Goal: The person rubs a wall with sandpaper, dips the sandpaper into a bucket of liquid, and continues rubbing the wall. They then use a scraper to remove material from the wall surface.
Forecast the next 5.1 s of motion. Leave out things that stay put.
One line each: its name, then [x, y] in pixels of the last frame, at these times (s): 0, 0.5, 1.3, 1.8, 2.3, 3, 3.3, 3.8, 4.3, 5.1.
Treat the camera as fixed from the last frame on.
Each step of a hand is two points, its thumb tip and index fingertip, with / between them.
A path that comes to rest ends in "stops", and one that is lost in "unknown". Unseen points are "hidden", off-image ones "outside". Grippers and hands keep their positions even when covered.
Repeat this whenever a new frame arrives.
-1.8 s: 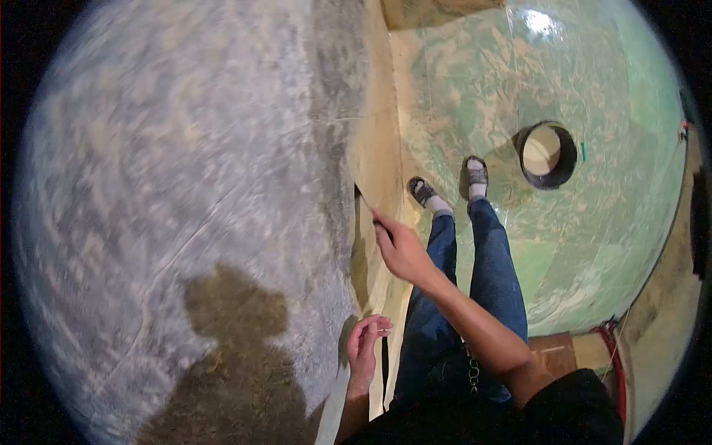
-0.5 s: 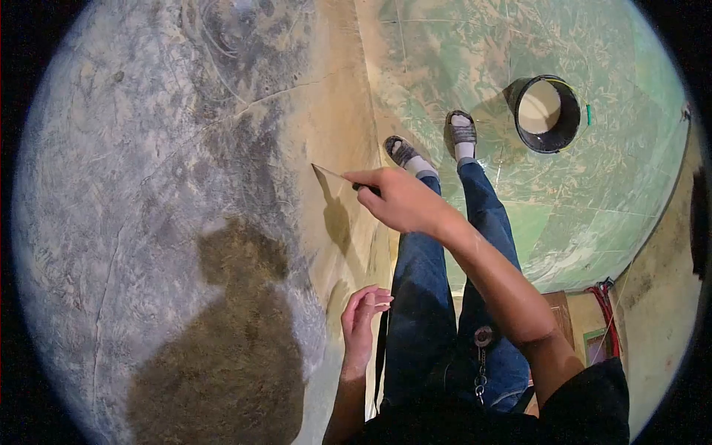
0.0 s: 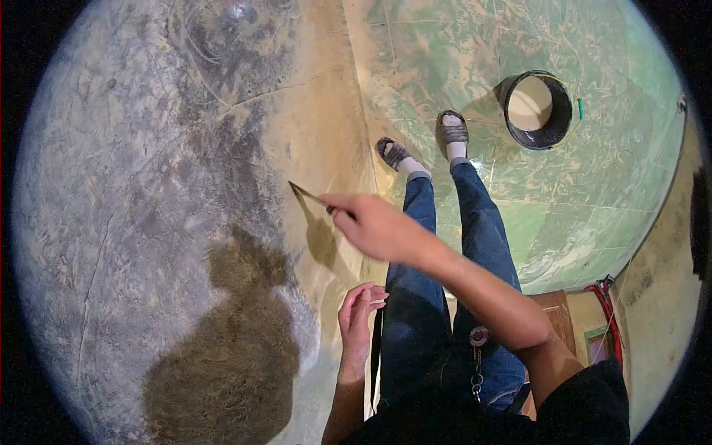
metal scraper with black and red handle: [320, 201] [290, 239] [304, 110] [294, 172] [364, 186] [588, 152] [571, 190] [453, 321] [396, 390] [411, 365]
left hand: [366, 292]/[375, 285] [366, 304]/[367, 294] [353, 297]/[362, 290] [358, 296]/[364, 287] [355, 309]/[361, 299] [365, 335]/[370, 325] [397, 340]/[399, 331] [515, 344]/[515, 339] [495, 379]/[495, 373] [506, 398]/[507, 392]
right hand: [340, 217]/[329, 201] [315, 275]/[306, 238] [309, 128]/[304, 122] [310, 201]/[304, 171] [380, 206]/[372, 170] [578, 178]/[580, 170] [567, 202]/[571, 208] [463, 319]/[468, 314] [410, 388]/[406, 385] [418, 365]/[420, 363]

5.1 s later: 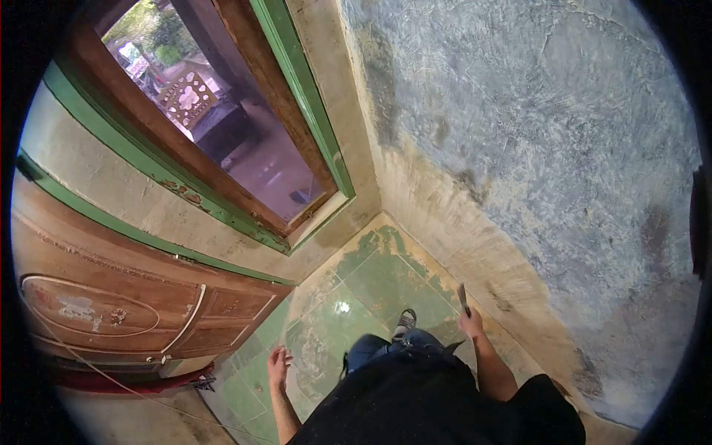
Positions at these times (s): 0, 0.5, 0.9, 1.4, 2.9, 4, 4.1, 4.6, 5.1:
metal scraper with black and red handle: [465, 304] [435, 223] [389, 181] [356, 93] [362, 78] [360, 75] [358, 76] [359, 73] [354, 67]
left hand: [283, 350]/[284, 348] [283, 260]/[287, 261] [282, 182]/[290, 181] [326, 103]/[339, 105] [355, 62]/[367, 73] [357, 62]/[367, 75] [354, 60]/[366, 70] [357, 59]/[367, 70] [347, 54]/[359, 65]
right hand: [461, 311]/[462, 315] [432, 220]/[431, 223] [380, 185]/[386, 179] [349, 101]/[361, 92] [356, 88]/[371, 77] [350, 84]/[361, 79] [351, 82]/[359, 80] [349, 78]/[359, 73] [349, 77]/[361, 69]

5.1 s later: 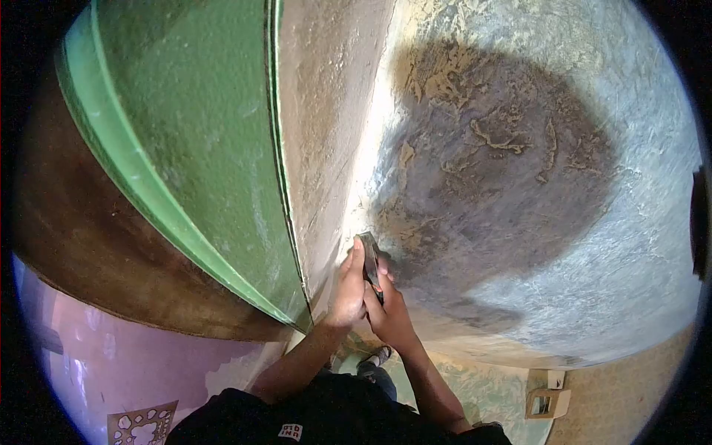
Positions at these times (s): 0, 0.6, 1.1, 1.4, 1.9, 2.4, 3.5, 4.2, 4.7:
metal scraper with black and red handle: [372, 268] [372, 274] [364, 269] [357, 265] [362, 270] [366, 267] [365, 261] [384, 308] [396, 314]
left hand: [353, 243]/[380, 267] [356, 249]/[375, 259] [347, 249]/[365, 258] [343, 244]/[361, 249] [348, 250]/[369, 263] [350, 249]/[370, 256] [353, 254]/[367, 255] [374, 295]/[382, 288] [366, 296]/[376, 294]
right hand: [369, 291]/[376, 265] [368, 292]/[373, 271] [360, 286]/[360, 268] [354, 287]/[355, 263] [357, 292]/[363, 260] [360, 287]/[362, 260] [359, 286]/[361, 259] [375, 336]/[381, 307] [406, 337]/[397, 325]

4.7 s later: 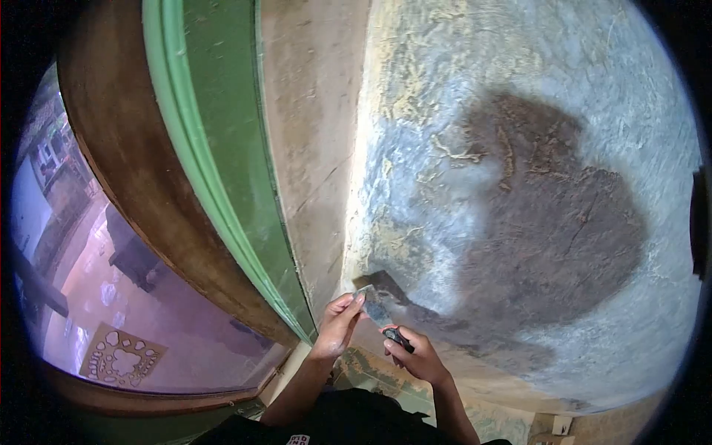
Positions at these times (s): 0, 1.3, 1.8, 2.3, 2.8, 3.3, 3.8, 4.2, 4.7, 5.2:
metal scraper with black and red handle: [383, 319] [401, 300] [393, 289] [373, 277] [373, 280] [371, 278] [367, 269] [369, 276] [371, 269] [371, 247]
left hand: [358, 298]/[368, 298] [332, 353]/[344, 349] [412, 309]/[386, 273] [380, 296]/[363, 260] [378, 296]/[363, 258] [373, 299]/[362, 259] [372, 288]/[354, 247] [374, 295]/[363, 253] [373, 293]/[364, 246] [376, 271]/[364, 218]
right hand: [389, 342]/[384, 332] [405, 317]/[395, 313] [396, 309]/[387, 299] [376, 303]/[364, 296] [372, 301]/[367, 289] [375, 300]/[363, 290] [368, 292]/[360, 283] [375, 297]/[360, 291] [374, 295]/[360, 290] [370, 277]/[360, 266]

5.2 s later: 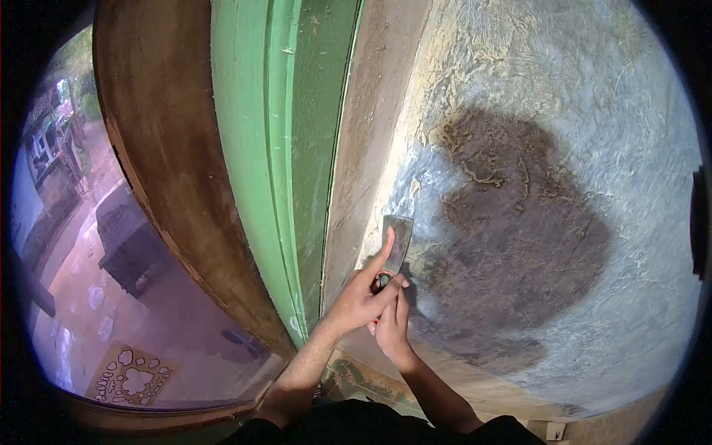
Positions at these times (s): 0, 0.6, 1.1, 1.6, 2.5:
metal scraper with black and red handle: [390, 261] [387, 277] [389, 269] [384, 265] [417, 326]
left hand: [397, 283]/[386, 233] [383, 252]/[395, 260] [384, 239]/[399, 259] [379, 235]/[391, 256] [384, 302]/[389, 303]
right hand: [389, 289]/[376, 279] [386, 302]/[375, 297] [391, 295]/[381, 300] [383, 294]/[375, 294] [428, 342]/[436, 322]

